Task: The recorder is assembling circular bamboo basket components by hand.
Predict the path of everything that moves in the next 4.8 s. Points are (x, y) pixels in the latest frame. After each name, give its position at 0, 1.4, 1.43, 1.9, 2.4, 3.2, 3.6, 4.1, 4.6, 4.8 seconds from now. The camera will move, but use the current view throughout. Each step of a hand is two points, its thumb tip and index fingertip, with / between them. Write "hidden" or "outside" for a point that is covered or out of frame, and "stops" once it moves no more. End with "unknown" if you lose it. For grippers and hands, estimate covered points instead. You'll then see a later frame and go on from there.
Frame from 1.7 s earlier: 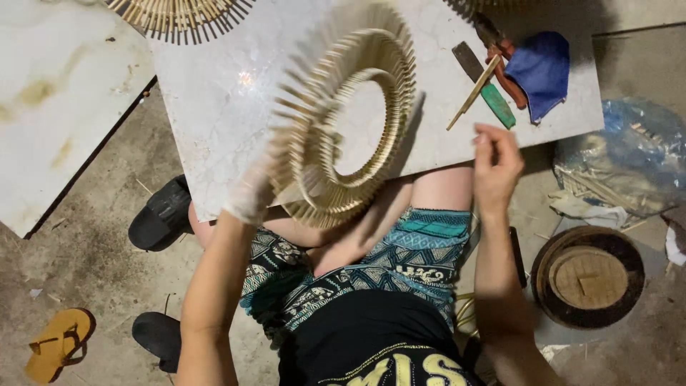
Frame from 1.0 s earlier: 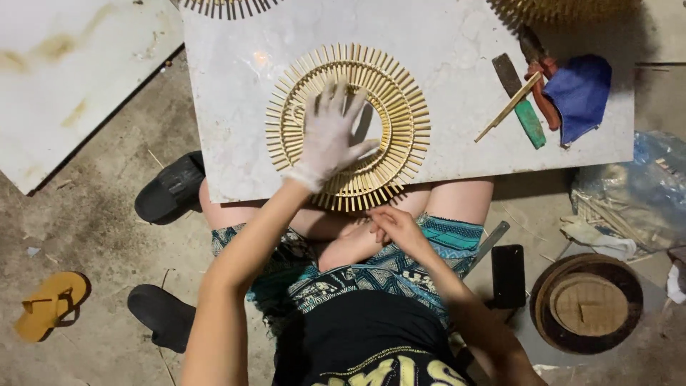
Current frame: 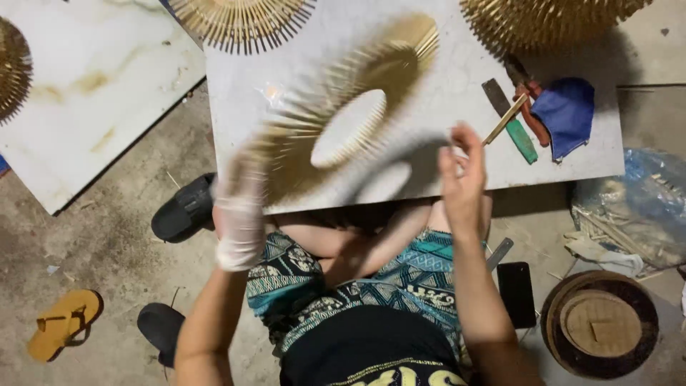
spoked bamboo ring: (344, 121) outside outside outside outside hidden hidden hidden hidden hidden
spoked bamboo ring: (242, 16) (242, 16) (242, 16) (242, 16) (234, 28) (326, 157) (323, 163) (332, 163) (343, 157) (344, 162)
left hand: (271, 160)/(270, 130) outside outside outside (301, 80)/(262, 31) (264, 181)/(249, 171) (345, 158)/(321, 118) (346, 161)/(321, 130) (381, 194)/(380, 135) (382, 194)/(379, 136)
right hand: (438, 153)/(448, 128) outside outside outside outside (380, 245)/(375, 247) (365, 229)/(359, 240) (409, 203)/(400, 224) (382, 229)/(376, 242) (392, 225)/(386, 236)

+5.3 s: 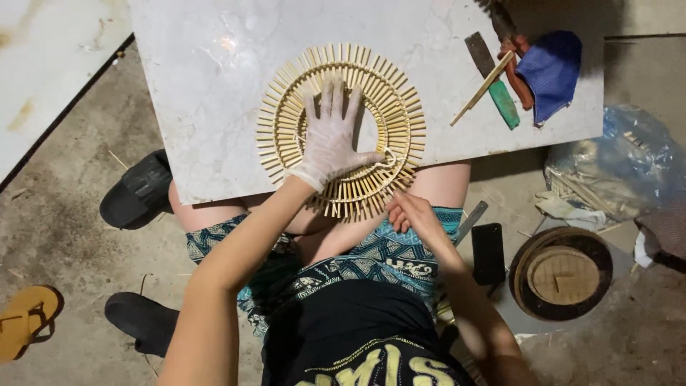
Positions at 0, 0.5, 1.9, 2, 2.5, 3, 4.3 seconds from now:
spoked bamboo ring: (341, 131) (342, 131) (301, 141) (301, 141) (298, 143) (294, 141) (333, 321)
left hand: (380, 162)/(354, 86) (385, 157)/(354, 81) (339, 181)/(323, 139) (340, 180)/(325, 139) (346, 177)/(336, 142) (311, 118)/(302, 90) (296, 146)/(310, 126)
right hand: (400, 195)/(388, 209) (381, 207)/(373, 213) (382, 171)/(376, 177) (386, 167)/(379, 176) (393, 164)/(387, 170) (349, 227)/(340, 229) (354, 133)/(348, 122)

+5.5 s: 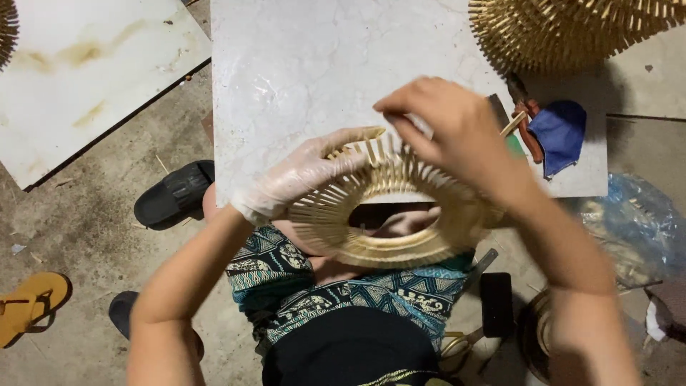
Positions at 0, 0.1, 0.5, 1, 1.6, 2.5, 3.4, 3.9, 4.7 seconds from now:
spoked bamboo ring: (392, 208) (390, 224) (395, 237) (397, 243) (359, 163) (357, 173) (361, 173) (359, 171) (368, 178)
left hand: (367, 153)/(376, 133) (377, 173)/(379, 136) (386, 180)/(392, 136) (376, 170)/(379, 168) (308, 125)/(308, 125) (354, 141)/(346, 98) (367, 147)/(365, 100) (372, 148)/(377, 103) (368, 151)/(364, 106)
right hand: (391, 114)/(384, 98) (396, 107)/(389, 99) (402, 169)/(388, 168) (394, 146)/(384, 146) (402, 88)/(400, 87) (353, 93)/(354, 92) (386, 99)/(389, 95) (395, 104)/(393, 103) (375, 104)/(374, 96)

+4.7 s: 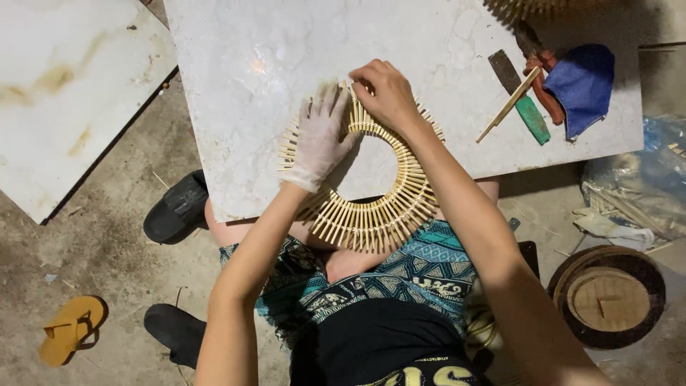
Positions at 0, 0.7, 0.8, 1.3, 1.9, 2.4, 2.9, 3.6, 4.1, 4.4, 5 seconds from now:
spoked bamboo ring: (362, 166) (366, 170) (366, 170) (365, 168) (365, 169) (364, 170) (369, 170) (377, 174) (378, 172) (375, 171) (382, 169)
left hand: (358, 136)/(343, 88) (360, 144)/(337, 95) (365, 141)/(347, 88) (365, 138)/(354, 88) (372, 141)/(364, 88) (373, 142)/(367, 90) (372, 141)/(364, 96) (376, 144)/(366, 96) (379, 142)/(371, 94) (383, 142)/(383, 95) (381, 140)/(374, 97)
right hand: (356, 83)/(354, 74) (367, 83)/(363, 75) (357, 89)/(353, 82) (370, 86)/(363, 76) (381, 86)/(381, 77) (383, 87)/(380, 83) (380, 84)/(376, 78) (380, 90)/(380, 83) (386, 92)/(385, 87) (394, 92)/(395, 82) (404, 89)/(404, 82)

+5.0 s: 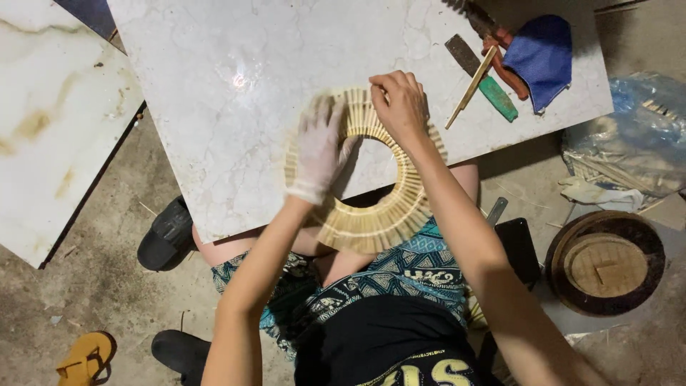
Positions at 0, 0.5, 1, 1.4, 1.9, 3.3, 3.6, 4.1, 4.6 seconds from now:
right hand: (374, 87)/(374, 80) (364, 89)/(365, 83) (366, 87)/(364, 80) (354, 95)/(352, 94) (358, 96)/(354, 93) (347, 92)/(348, 86) (345, 92)/(346, 92) (345, 92)/(343, 91) (361, 88)/(360, 87)

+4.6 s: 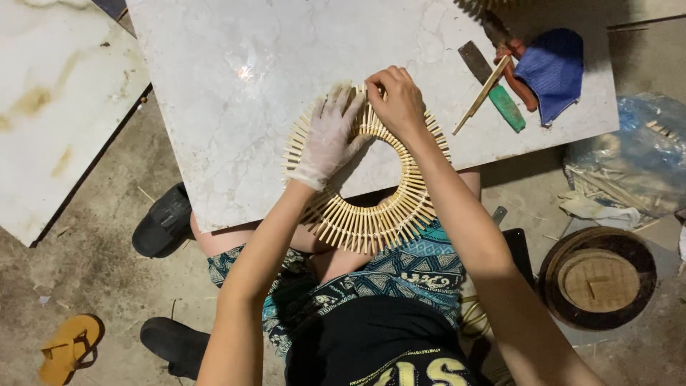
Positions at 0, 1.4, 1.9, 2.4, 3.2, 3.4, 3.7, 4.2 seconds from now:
left hand: (370, 138)/(360, 92) (367, 141)/(358, 92) (357, 146)/(339, 99) (363, 140)/(350, 96) (370, 144)/(365, 95) (370, 144)/(368, 95) (366, 144)/(357, 95) (366, 142)/(361, 96)
right hand: (370, 85)/(369, 83) (374, 90)/(371, 82) (378, 90)/(376, 72) (360, 90)/(360, 82) (387, 97)/(388, 87) (385, 97)/(384, 88) (372, 86)/(374, 83) (367, 89)/(370, 92)

